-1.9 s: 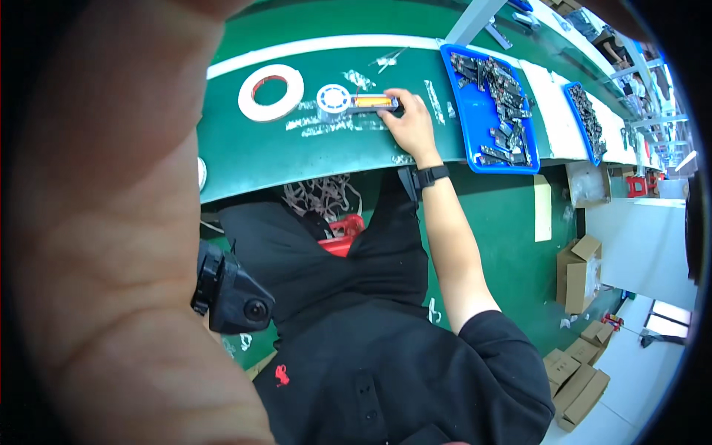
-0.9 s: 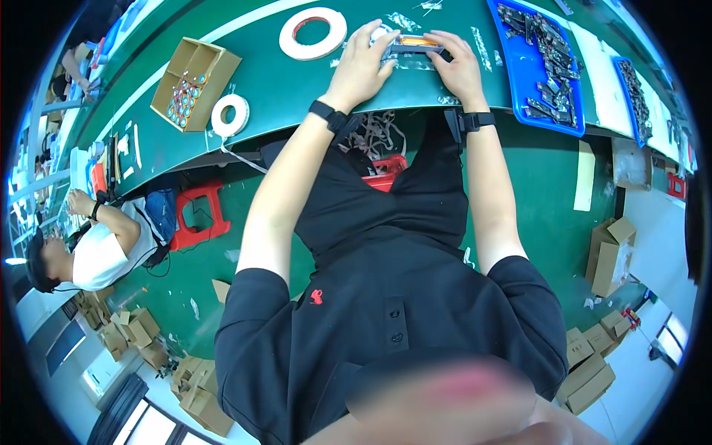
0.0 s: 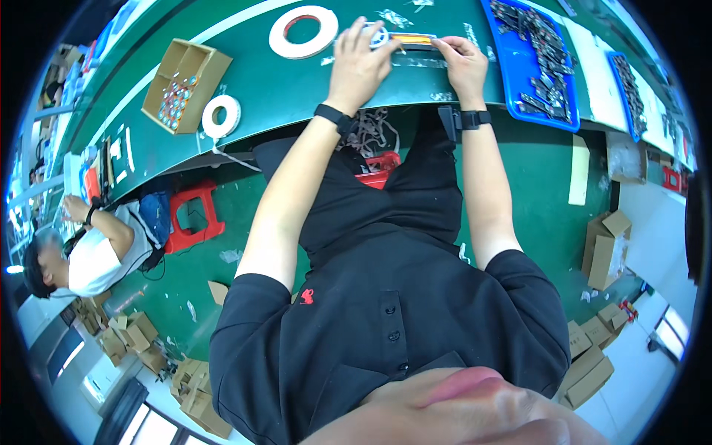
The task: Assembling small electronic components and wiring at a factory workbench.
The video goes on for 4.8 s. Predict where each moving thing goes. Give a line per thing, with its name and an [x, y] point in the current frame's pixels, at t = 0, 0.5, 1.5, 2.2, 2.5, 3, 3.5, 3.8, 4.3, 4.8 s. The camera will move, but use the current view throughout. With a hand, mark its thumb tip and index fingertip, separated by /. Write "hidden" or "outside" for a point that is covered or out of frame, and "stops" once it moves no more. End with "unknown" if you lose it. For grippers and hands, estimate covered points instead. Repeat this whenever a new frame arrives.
handheld fan housing with orange battery: [404, 41] [391, 44] [343, 44] [351, 39] stops
large white tape roll with red core: [304, 31] [304, 31] [304, 31] [298, 26] [406, 68] [400, 55] [400, 58] [400, 59] [399, 60] [424, 77]
left hand: [386, 57]/[399, 42] [382, 53]/[364, 21] [357, 51]/[342, 29] [316, 44]/[300, 37] [428, 98]/[414, 77] [431, 85]/[416, 66] [430, 84]/[414, 67] [430, 84]/[414, 69] [428, 85]/[414, 71] [437, 109]/[432, 90]
right hand: [434, 40]/[437, 41] [444, 36]/[439, 38] [442, 45]/[437, 43] [453, 41]/[445, 36] [449, 48]/[445, 40] [438, 45]/[431, 37] [443, 47]/[442, 45] [444, 48]/[447, 50] [442, 48]/[443, 51] [451, 40]/[450, 40]

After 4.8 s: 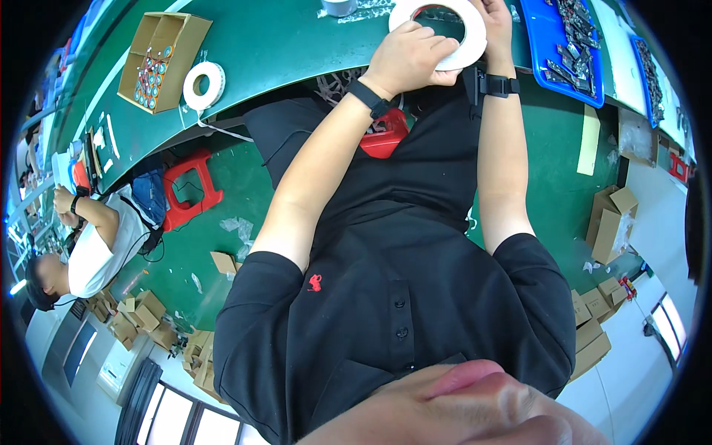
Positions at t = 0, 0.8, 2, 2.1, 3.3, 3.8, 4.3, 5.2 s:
handheld fan housing with orange battery: [343, 2] [343, 2] hidden hidden hidden hidden outside [402, 15]
large white tape roll with red core: [437, 30] [260, 18] hidden hidden hidden hidden hidden hidden
left hand: [454, 66]/[448, 45] [315, 19]/outside [366, 25]/outside [365, 24]/outside [369, 26]/outside [396, 22]/outside [401, 15]/outside [386, 10]/outside
right hand: outside outside outside outside outside outside [511, 7]/outside [554, 63]/[562, 50]

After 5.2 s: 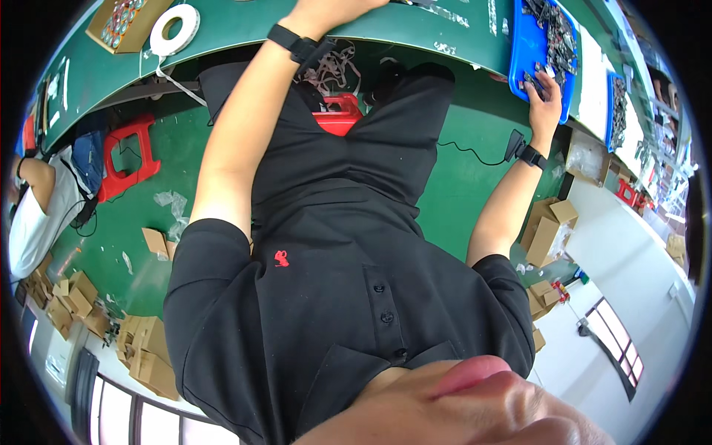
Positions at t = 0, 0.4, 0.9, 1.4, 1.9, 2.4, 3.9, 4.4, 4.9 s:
narrow black circuit board: hidden [546, 80] [450, 10] [431, 11] [453, 4] outside outside stops
right hand: [528, 82]/[540, 73] [537, 79]/[557, 79] outside outside [461, 12]/outside [452, 5]/outside [437, 9]/[468, 1] [431, 10]/[459, 3] [438, 9]/[469, 3]

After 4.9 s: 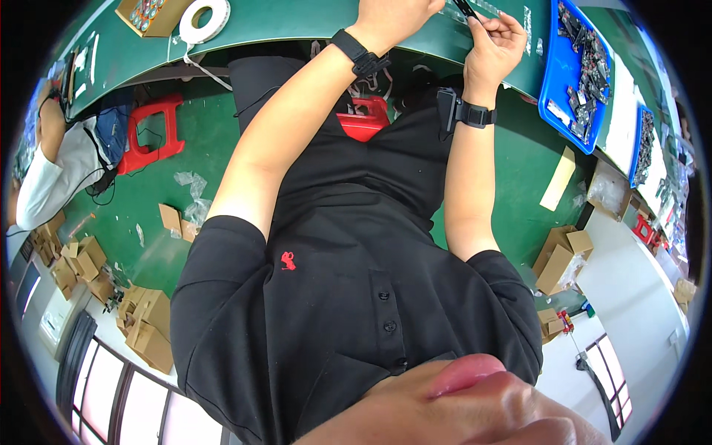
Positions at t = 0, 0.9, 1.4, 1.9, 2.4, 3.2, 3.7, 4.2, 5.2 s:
left hand: outside outside outside outside outside outside outside [440, 1]/outside [423, 366]/[462, 378]
right hand: [470, 18]/[501, 15] [469, 18]/[500, 14] [466, 17]/[496, 12] [468, 18]/[496, 11] [468, 19]/[497, 13] [469, 23]/[494, 12] [464, 24]/[489, 11] [463, 25]/[487, 11] [461, 17]/[486, 4]

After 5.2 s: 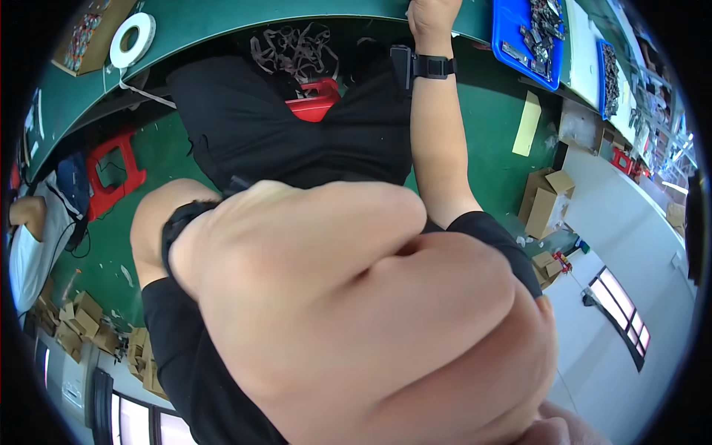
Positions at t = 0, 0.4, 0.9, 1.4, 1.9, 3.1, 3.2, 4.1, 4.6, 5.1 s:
left hand: [430, 348]/[477, 353] [434, 185]/[482, 191] outside outside outside outside outside stops

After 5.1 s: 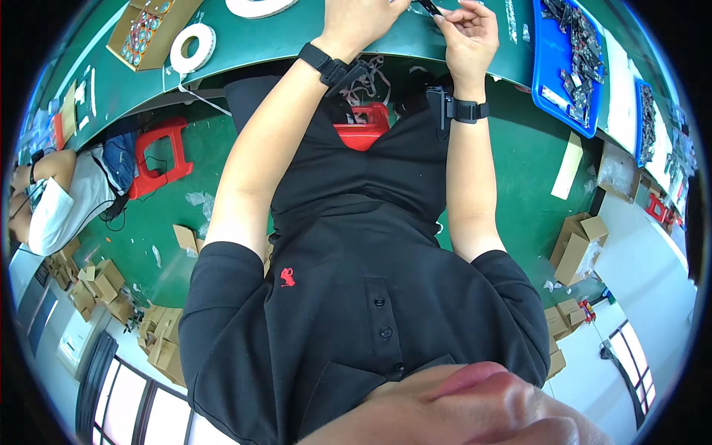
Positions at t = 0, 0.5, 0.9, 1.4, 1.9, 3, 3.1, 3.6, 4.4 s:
handheld fan housing with orange battery: hidden hidden [424, 7] [408, 6] [430, 5] stops
narrow black circuit board: [428, 6] [429, 7] [427, 10] [438, 5] outside outside outside [444, 1] outside
left hand: outside outside outside [411, 15]/outside outside outside outside outside [416, 0]/outside
right hand: [437, 17]/[460, 2] [439, 19]/[460, 3] [437, 19]/[458, 2] [447, 15]/[472, 3] [466, 9]/outside outside [457, 1]/outside [454, 11]/outside [443, 6]/outside

